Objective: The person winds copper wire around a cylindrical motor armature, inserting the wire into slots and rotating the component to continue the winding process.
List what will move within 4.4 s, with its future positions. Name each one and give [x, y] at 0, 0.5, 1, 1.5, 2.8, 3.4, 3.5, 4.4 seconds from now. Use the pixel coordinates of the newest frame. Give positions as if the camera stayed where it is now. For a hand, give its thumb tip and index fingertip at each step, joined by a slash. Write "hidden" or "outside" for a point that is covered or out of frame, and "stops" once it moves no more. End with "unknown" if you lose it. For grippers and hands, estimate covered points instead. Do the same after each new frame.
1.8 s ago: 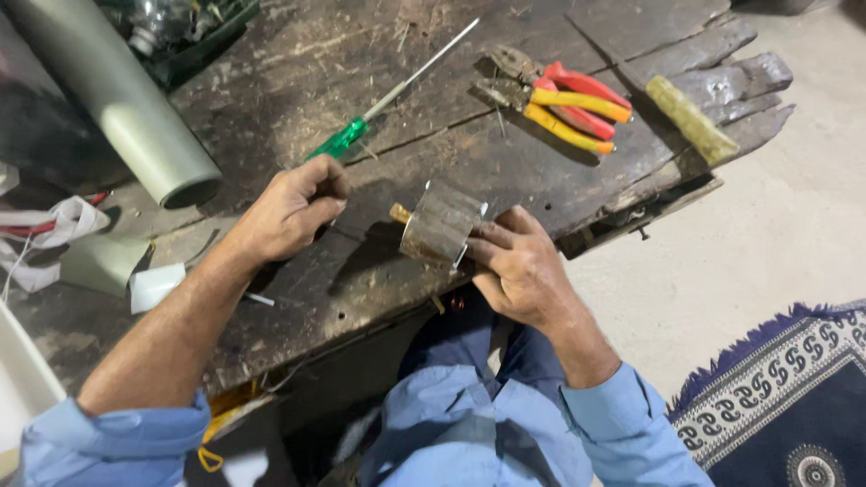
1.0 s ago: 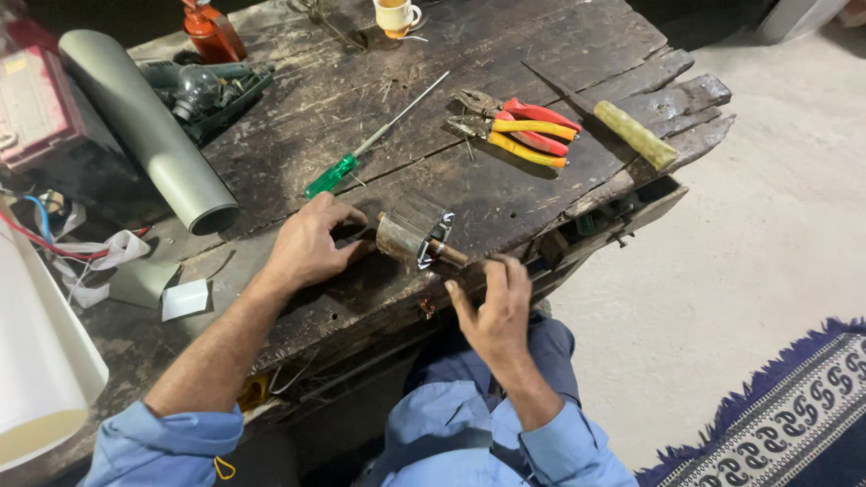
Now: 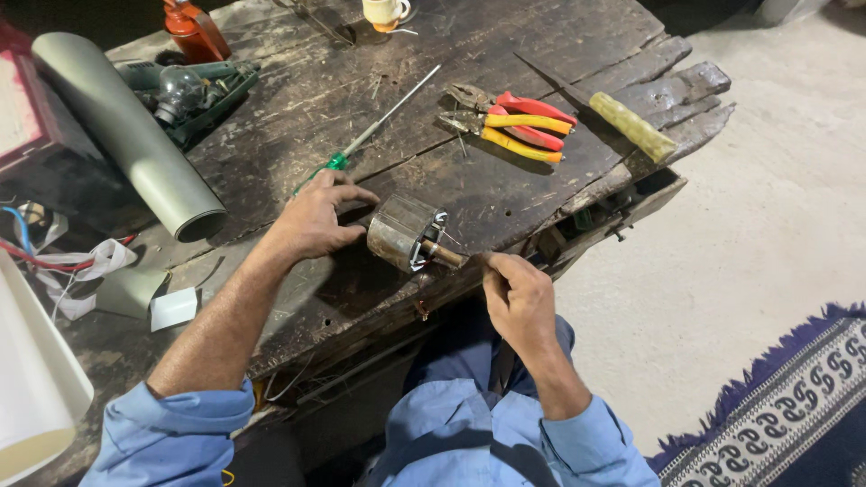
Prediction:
cylindrical metal motor armature: [405, 233] [408, 234] [418, 242] [436, 241] [442, 260] [429, 254] [428, 254] [417, 246]
thin copper wire: [460, 246] [521, 318] [524, 288] [527, 259] [485, 275] [515, 319] [564, 362] [533, 391]
left hand: [360, 235]/[374, 201] [377, 244]/[380, 213] [386, 255]/[383, 227] [383, 261]/[389, 237] [445, 289]/[489, 228] [434, 295]/[484, 217] [432, 294]/[483, 220] [511, 389]/[515, 360]
right hand: [489, 268]/[485, 257] [552, 330]/[542, 320] [469, 286]/[478, 251] [555, 267]/[551, 256] [498, 285]/[493, 270] [536, 339]/[527, 326] [582, 376]/[575, 363] [560, 411]/[559, 397]

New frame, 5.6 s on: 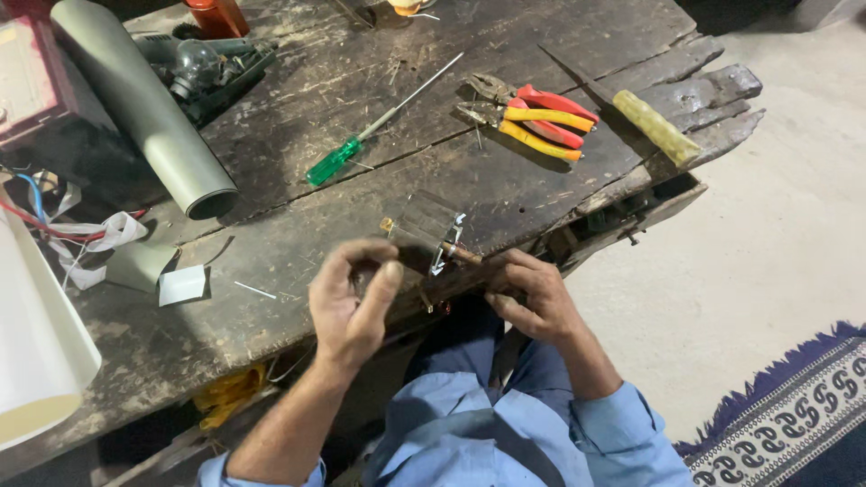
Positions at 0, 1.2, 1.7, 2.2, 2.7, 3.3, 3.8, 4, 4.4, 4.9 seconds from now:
left hand: [394, 270]/[386, 249] [426, 210]/[444, 177] [380, 196]/[375, 180] [376, 216]/[373, 189] [364, 220]/[361, 203] [371, 237]/[370, 199] [367, 259]/[369, 214] [385, 278]/[375, 222] [380, 281]/[385, 272] [364, 247]/[354, 230]
right hand: [491, 298]/[495, 288] [465, 294]/[473, 288] [452, 267]/[456, 255] [457, 267]/[454, 251] [473, 260]/[463, 246] [458, 266]/[459, 223] [402, 273]/[389, 177] [434, 280]/[399, 197] [444, 280]/[404, 199] [428, 279]/[410, 185]

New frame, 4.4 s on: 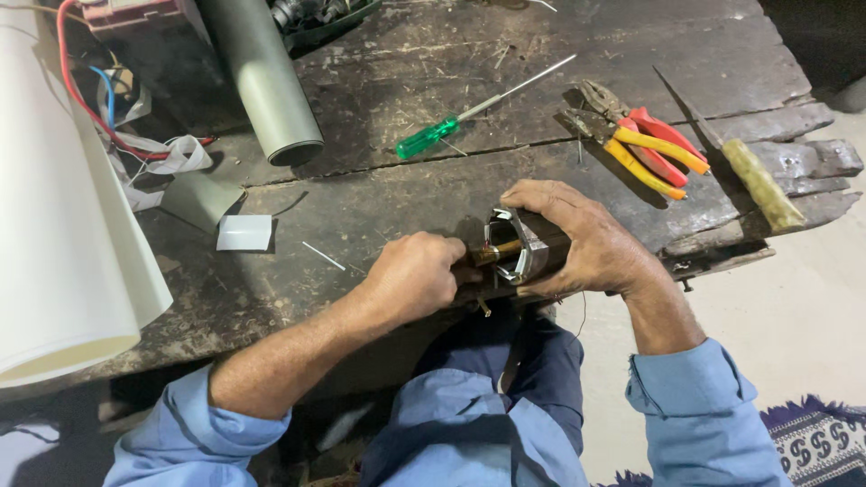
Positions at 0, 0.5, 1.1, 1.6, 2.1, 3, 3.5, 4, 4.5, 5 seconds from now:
cylindrical metal motor armature: [529, 246] [523, 238] [527, 235] [530, 231] [530, 235] [525, 238] [527, 231] [536, 232] [524, 232] [518, 230]
thin copper wire: [583, 314] [576, 326] [590, 333] [600, 338] [611, 343] [623, 267] [622, 284] [591, 300] [566, 335] [612, 455]
left hand: [450, 276]/[454, 267] [440, 237]/[434, 216] [441, 233]/[469, 200] [449, 239]/[472, 208] [444, 241]/[470, 221] [481, 259]/[458, 239] [517, 264]/[480, 222] [555, 261]/[499, 221] [535, 264]/[485, 206] [521, 259]/[476, 209]
right hand: [525, 294]/[509, 201] [508, 288]/[521, 189] [564, 283]/[583, 258] [611, 228]/[623, 227] [629, 236]/[638, 237] [646, 278]/[656, 276] [659, 298]/[668, 296] [632, 326]/[642, 351] [589, 375]/[615, 413] [626, 470]/outside

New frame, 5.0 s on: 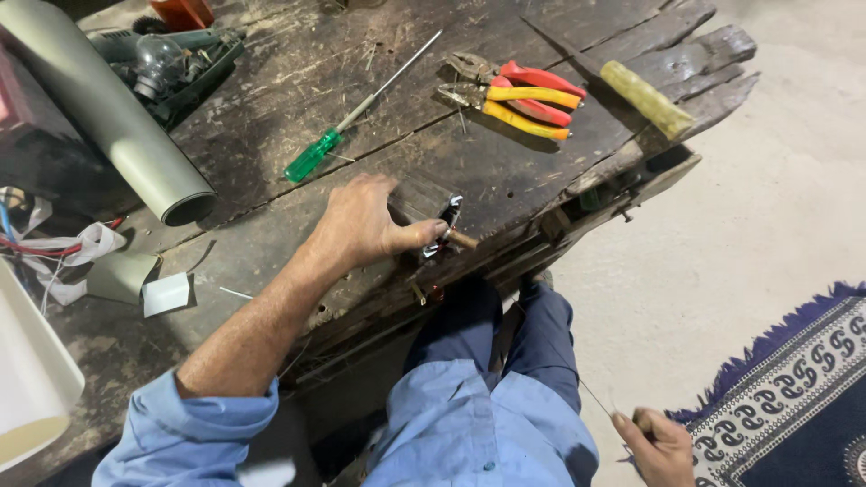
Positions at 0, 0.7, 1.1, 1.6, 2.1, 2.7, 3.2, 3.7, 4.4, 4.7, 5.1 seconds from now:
thin copper wire: [594, 396] [469, 296] [484, 293] [435, 279] [442, 261] [446, 260] [443, 252] [445, 247] [447, 240] [448, 235] [452, 229]
left hand: [431, 238]/[388, 204] [518, 395]/[527, 364] [468, 336]/[467, 336] [402, 259]/[416, 276] [388, 236]/[372, 208] [420, 190]/[430, 152] [400, 165]/[402, 155] [372, 186]/[366, 164] [369, 208]/[373, 188] [378, 211]/[396, 173] [378, 212]/[381, 180]
right hand: [609, 406]/[643, 435] [599, 447]/[599, 441] [517, 277]/[514, 270] [473, 295]/[465, 280] [482, 277]/[501, 268] [467, 274]/[488, 268] [456, 263]/[479, 265] [433, 262]/[445, 228] [447, 256]/[441, 229] [478, 242]/[477, 217] [472, 262]/[472, 237]

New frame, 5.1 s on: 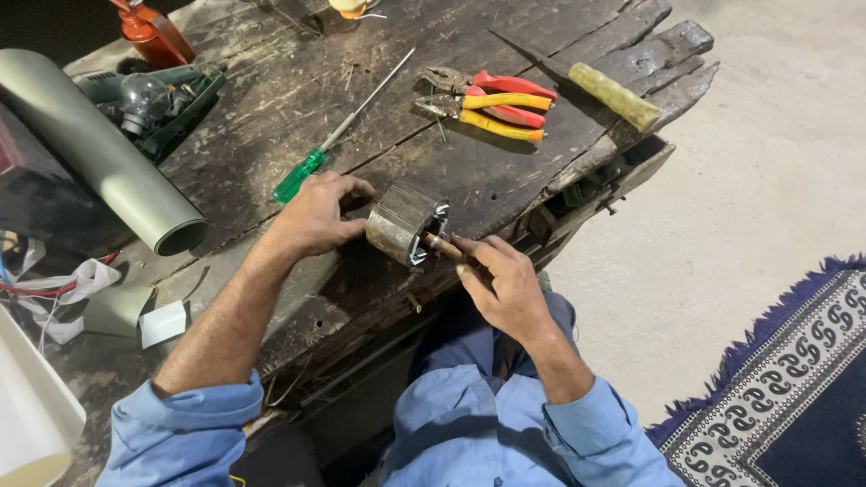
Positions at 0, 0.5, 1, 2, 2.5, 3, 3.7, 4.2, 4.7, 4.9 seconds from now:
cylindrical metal motor armature: [406, 225] [414, 229] [414, 228] [416, 232] [417, 232] [414, 233] [477, 244] [494, 280] [490, 264] [488, 261]
thin copper wire: [441, 237] [520, 296] hidden hidden hidden hidden [457, 267] [481, 307] [493, 273] [484, 261]
left hand: [368, 227]/[369, 196] [369, 229]/[380, 210] [374, 235]/[390, 207] [439, 265]/[442, 232] [440, 266]/[447, 231] [403, 233]/[419, 123] [417, 326]/[393, 271] [463, 342]/[438, 281] [459, 308]/[432, 263] [459, 301]/[433, 258]
right hand: [463, 267]/[461, 242] [539, 305]/[536, 301] [462, 280]/[472, 252] [469, 284]/[484, 309] [564, 362]/[580, 381] [425, 306]/[466, 210] [503, 304]/[490, 200] [544, 330]/[495, 227] [542, 288]/[478, 232] [541, 278]/[483, 233]

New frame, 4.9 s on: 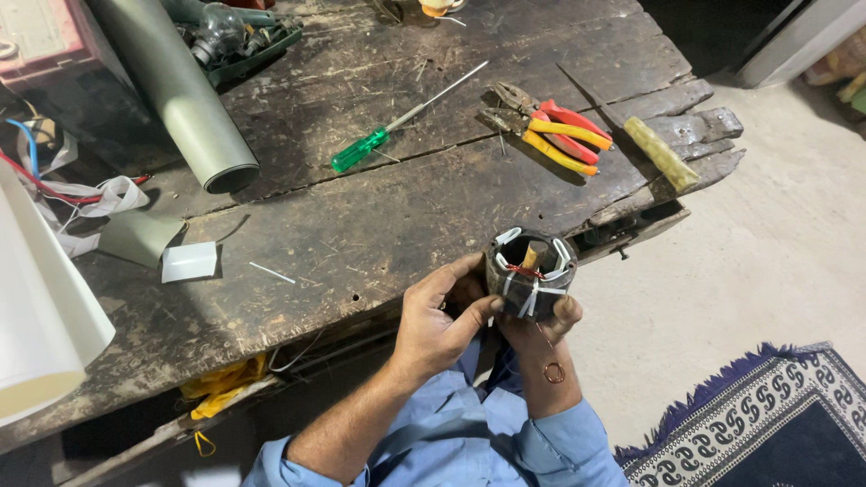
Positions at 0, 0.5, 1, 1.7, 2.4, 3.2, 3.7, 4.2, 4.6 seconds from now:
cylindrical metal motor armature: [530, 273] [533, 278] [519, 314] [493, 311] [440, 225] stops
thin copper wire: [525, 273] [529, 279] [476, 304] [440, 298] [458, 281] [475, 267] [479, 332] [477, 320] [456, 277]
left hand: [500, 304]/[482, 259] [500, 308]/[486, 265] [474, 314]/[477, 279] [425, 301]/[435, 278] [417, 272]/[421, 212] [461, 214]/[471, 189] [459, 217]/[477, 192] [506, 400]/[521, 374] [448, 295]/[461, 306]
right hand: [573, 300]/[519, 248] [576, 305]/[522, 252] [501, 377]/[563, 270] [460, 355]/[522, 258] [434, 273]/[481, 186] [488, 300]/[486, 278] [534, 440]/[528, 423] [565, 385]/[574, 382] [467, 283]/[462, 271]

